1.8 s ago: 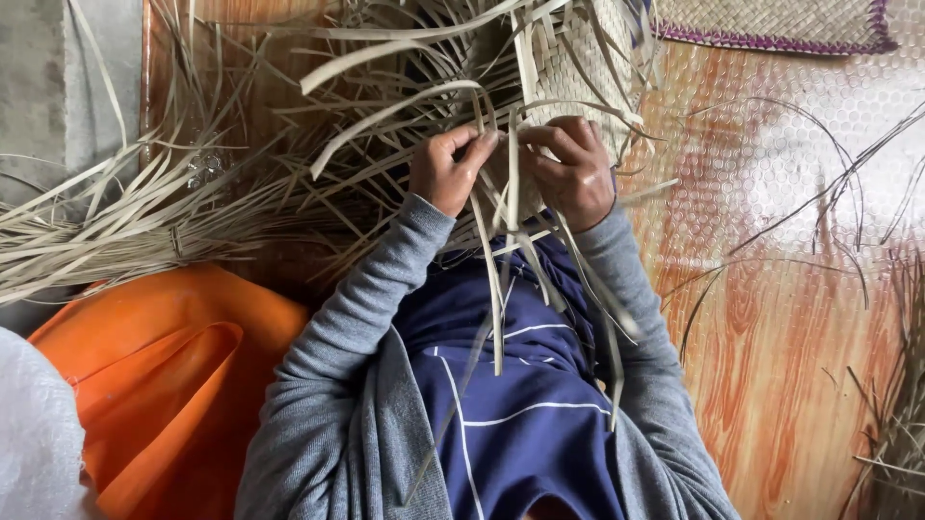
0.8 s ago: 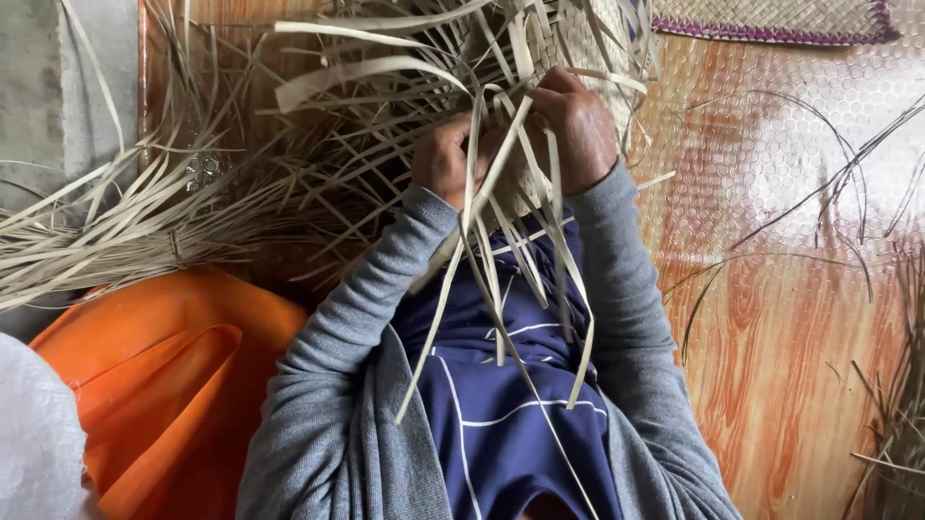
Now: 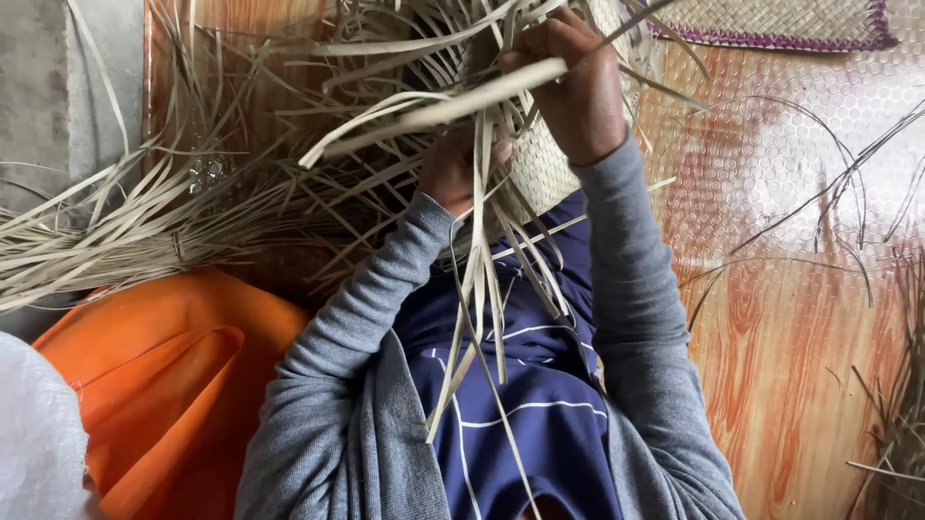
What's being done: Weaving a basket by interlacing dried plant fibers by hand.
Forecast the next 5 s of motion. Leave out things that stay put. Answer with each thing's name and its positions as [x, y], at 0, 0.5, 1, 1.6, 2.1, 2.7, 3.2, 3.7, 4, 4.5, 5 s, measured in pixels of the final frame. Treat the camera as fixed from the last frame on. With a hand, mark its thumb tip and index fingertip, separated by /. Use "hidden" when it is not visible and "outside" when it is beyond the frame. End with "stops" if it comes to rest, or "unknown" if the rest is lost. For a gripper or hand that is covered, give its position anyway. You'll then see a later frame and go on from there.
left hand: [510, 151]/[509, 151] [503, 136]/[499, 138] [507, 131]/[491, 153] [514, 135]/[495, 146] [506, 129]/[481, 114] [496, 137]/[492, 138] [506, 129]/[499, 136] [506, 117]/[491, 136] [512, 119]/[484, 149] [512, 114]/[500, 137] [525, 116]/[504, 116]
right hand: [501, 57]/[519, 56] [523, 102]/[525, 96] [525, 153]/[522, 158] [519, 71]/[548, 53] [528, 132]/[532, 132] [513, 80]/[518, 88] [531, 82]/[533, 94] [537, 89]/[531, 97] [505, 53]/[519, 57] [536, 175]/[540, 172] [474, 175]/[474, 168]

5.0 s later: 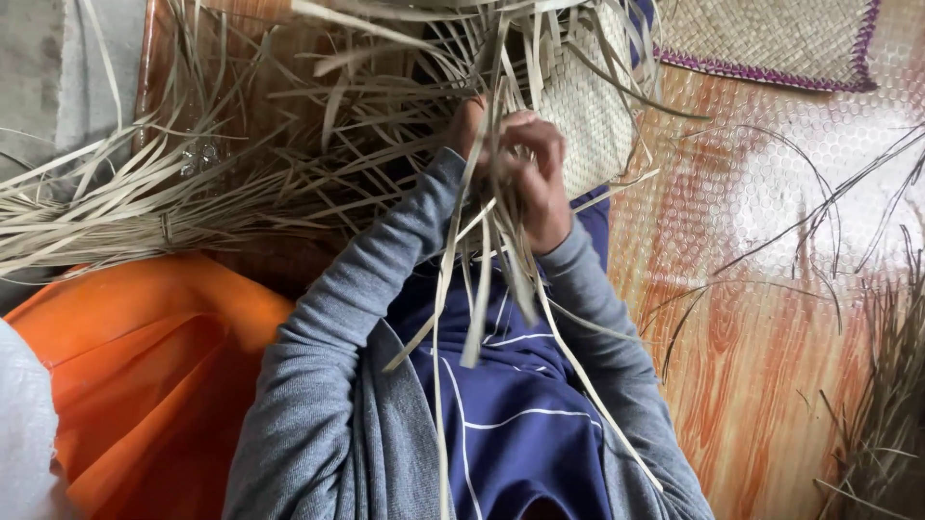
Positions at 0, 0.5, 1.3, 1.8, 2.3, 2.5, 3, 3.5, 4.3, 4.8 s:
partly woven fiber basket: [535, 121] [526, 128] [526, 122] [524, 116] [526, 117] [522, 117] [524, 113] [521, 113] [516, 124] [515, 123]
left hand: [527, 120]/[506, 119] [420, 2]/[417, 21] [469, 141]/[468, 156] [500, 149]/[495, 150] [513, 142]/[497, 153] [514, 129]/[496, 153] [516, 119]/[477, 146] [456, 161]/[448, 144] [475, 144]/[470, 150] [462, 155]/[465, 166]
right hand: [481, 171]/[482, 163] [551, 269]/[550, 258] [588, 174]/[596, 151] [531, 128]/[517, 111] [522, 132]/[531, 126] [514, 140]/[521, 135] [393, 469]/[383, 453] [510, 168]/[515, 115] [486, 177]/[490, 133] [541, 166]/[561, 123]

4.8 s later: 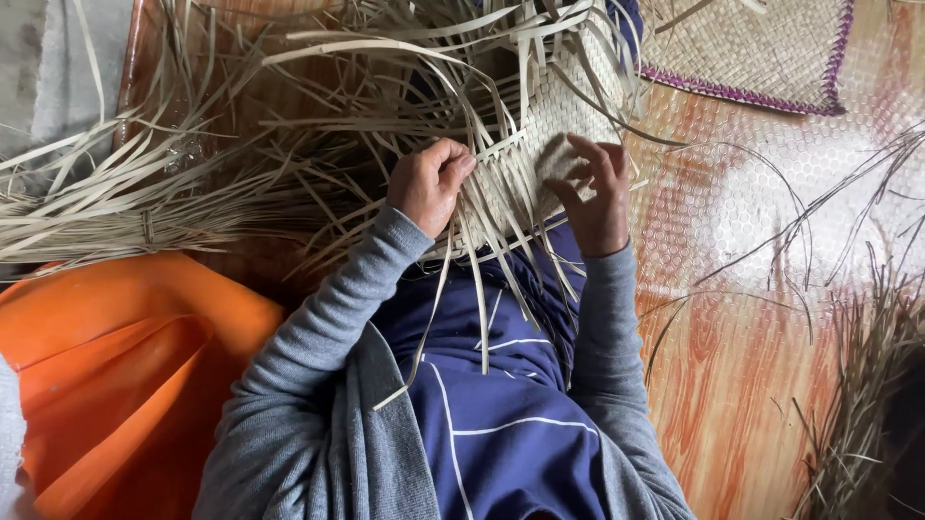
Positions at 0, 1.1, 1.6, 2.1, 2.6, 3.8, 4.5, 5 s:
left hand: [468, 158]/[470, 169] [472, 170]/[474, 163] [482, 160]/[487, 164] [483, 164]/[488, 145] [492, 157]/[490, 156] [499, 141]/[501, 134] [501, 140]/[498, 140] [513, 147]/[516, 140]
right hand: [544, 174]/[567, 133] [488, 161]/[494, 143] [498, 178]/[487, 177] [486, 144]/[497, 131] [508, 130]/[522, 138] [533, 93]/[535, 106] [531, 144]/[533, 144] [541, 78]/[540, 89]

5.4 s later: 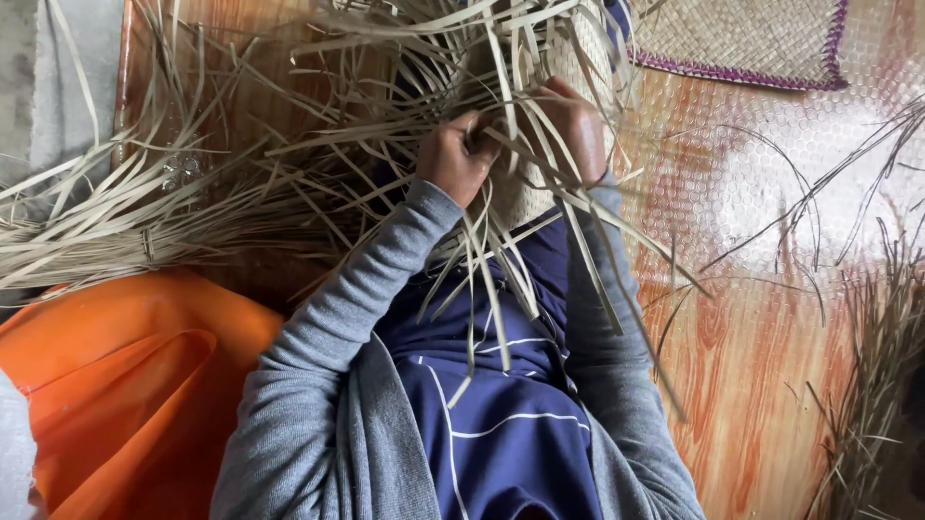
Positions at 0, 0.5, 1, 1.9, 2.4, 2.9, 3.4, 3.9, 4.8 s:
left hand: [496, 140]/[500, 124] [497, 133]/[505, 136] [492, 136]/[495, 144] [510, 126]/[502, 131] [513, 134]/[506, 141] [509, 131]/[501, 141] [514, 127]/[499, 158] [492, 159]/[508, 135] [510, 111]/[497, 152]
right hand: [516, 110]/[513, 104] [524, 151]/[528, 159] [524, 73]/[522, 86] [533, 93]/[546, 99] [546, 170]/[534, 154] [543, 193]/[528, 197] [604, 218]/[642, 226] [528, 138]/[521, 137] [486, 179]/[499, 140]

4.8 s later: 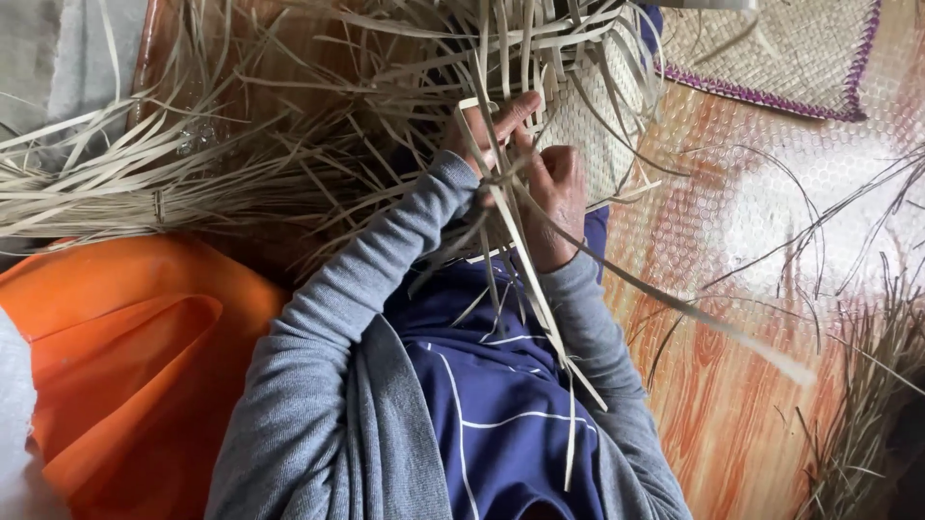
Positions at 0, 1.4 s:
left hand: [533, 103]/[513, 144] [366, 149]/[402, 93]
right hand: [501, 170]/[519, 131] [468, 199]/[509, 127]

